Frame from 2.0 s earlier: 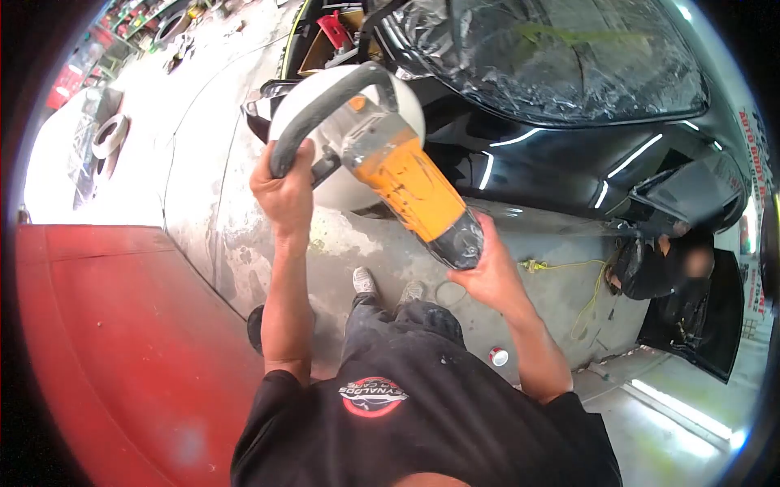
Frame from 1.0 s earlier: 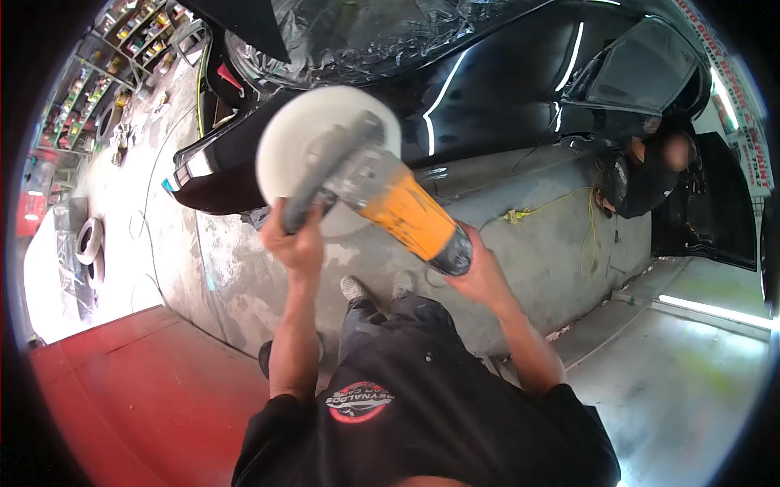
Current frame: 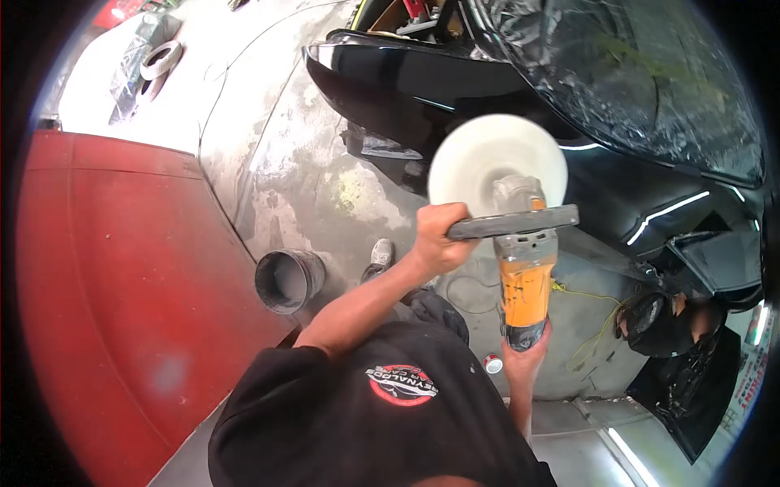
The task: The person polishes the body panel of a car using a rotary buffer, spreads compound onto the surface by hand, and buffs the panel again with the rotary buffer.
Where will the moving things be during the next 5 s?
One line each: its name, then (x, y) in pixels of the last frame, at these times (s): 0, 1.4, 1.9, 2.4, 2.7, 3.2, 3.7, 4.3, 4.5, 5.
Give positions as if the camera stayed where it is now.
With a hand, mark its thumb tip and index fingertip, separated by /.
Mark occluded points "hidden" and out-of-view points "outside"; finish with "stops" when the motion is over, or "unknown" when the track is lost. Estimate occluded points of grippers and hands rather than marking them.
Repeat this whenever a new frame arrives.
orange rotary buffer with white pad: (525, 243) (537, 297) (379, 228) (350, 225) (415, 257) (316, 202) (262, 175) (319, 212) (278, 189) (314, 215)
left hand: (477, 232)/(465, 230) (546, 294)/(555, 284) (340, 222)/(339, 211) (319, 228)/(318, 223) (409, 259)/(415, 253) (276, 196)/(276, 190) (222, 169)/(218, 165) (292, 213)/(294, 207) (239, 192)/(236, 188) (293, 214)/(299, 211)
right hand: (505, 335)/(543, 308) (460, 330)/(488, 326) (330, 288)/(367, 286) (293, 270)/(326, 267) (328, 279)/(354, 278) (256, 237)/(287, 240) (214, 205)/(243, 210) (250, 219)/(279, 223) (222, 208)/(253, 210) (241, 222)/(270, 225)

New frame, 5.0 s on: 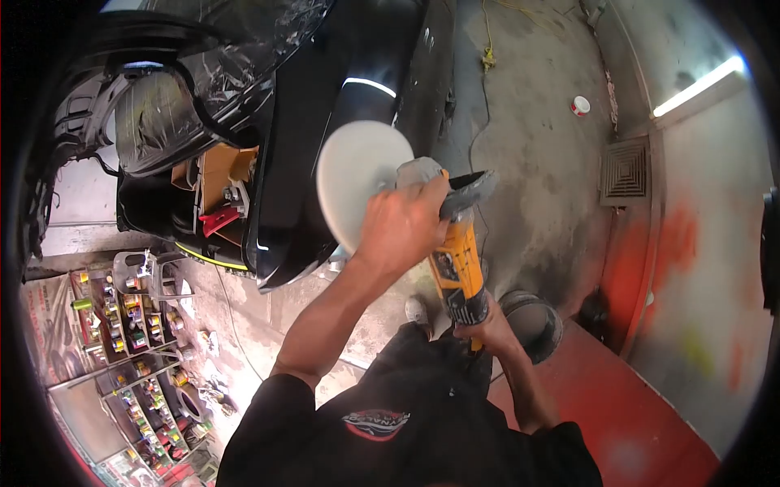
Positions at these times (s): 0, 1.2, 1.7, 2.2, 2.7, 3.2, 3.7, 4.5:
orange rotary buffer with white pad: (441, 207) (452, 73) (423, 205) (458, 79) outside outside (476, 58) (501, 69)
left hand: (438, 215)/(432, 198) (441, 53)/(428, 41) (409, 245)/(401, 235) (454, 75)/(449, 64) outside outside (479, 44)/(476, 36) (516, 57)/(509, 48)
right hand: (455, 334)/(460, 295) (495, 193)/(495, 161) (488, 301)/(482, 252) (521, 186)/(513, 149) (526, 63)/(520, 46) (511, 40)/(507, 31) (537, 148)/(522, 121) (556, 162)/(541, 131)

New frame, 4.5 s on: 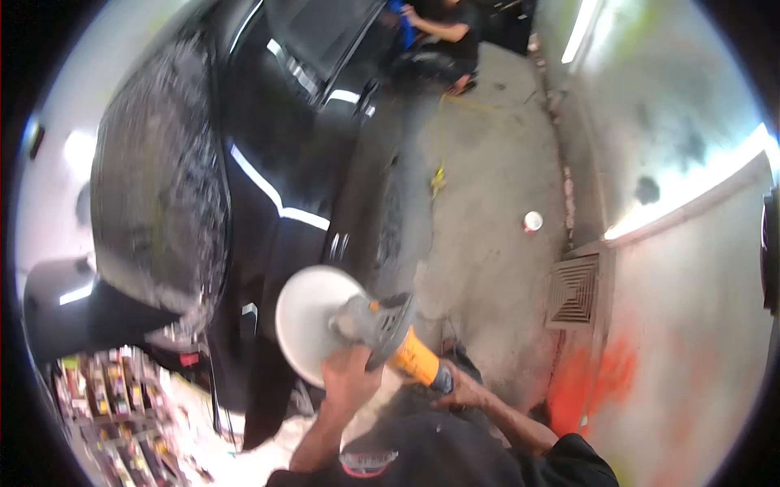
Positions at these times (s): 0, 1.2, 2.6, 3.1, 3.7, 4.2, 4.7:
orange rotary buffer with white pad: (383, 332) (371, 321) (399, 165) (359, 307) (371, 130) (360, 167) (350, 116)
left hand: (379, 357)/(368, 357) (362, 337)/(353, 332) (392, 156)/(382, 152) (345, 325)/(339, 325) (357, 131)/(346, 128) (345, 167)/(336, 165) (336, 109)/(326, 107)
right hand: (432, 403)/(432, 362) (415, 398)/(423, 364) (436, 246)/(442, 221) (431, 361)/(429, 325) (435, 209)/(437, 177) (438, 229)/(431, 196) (413, 196)/(414, 164)

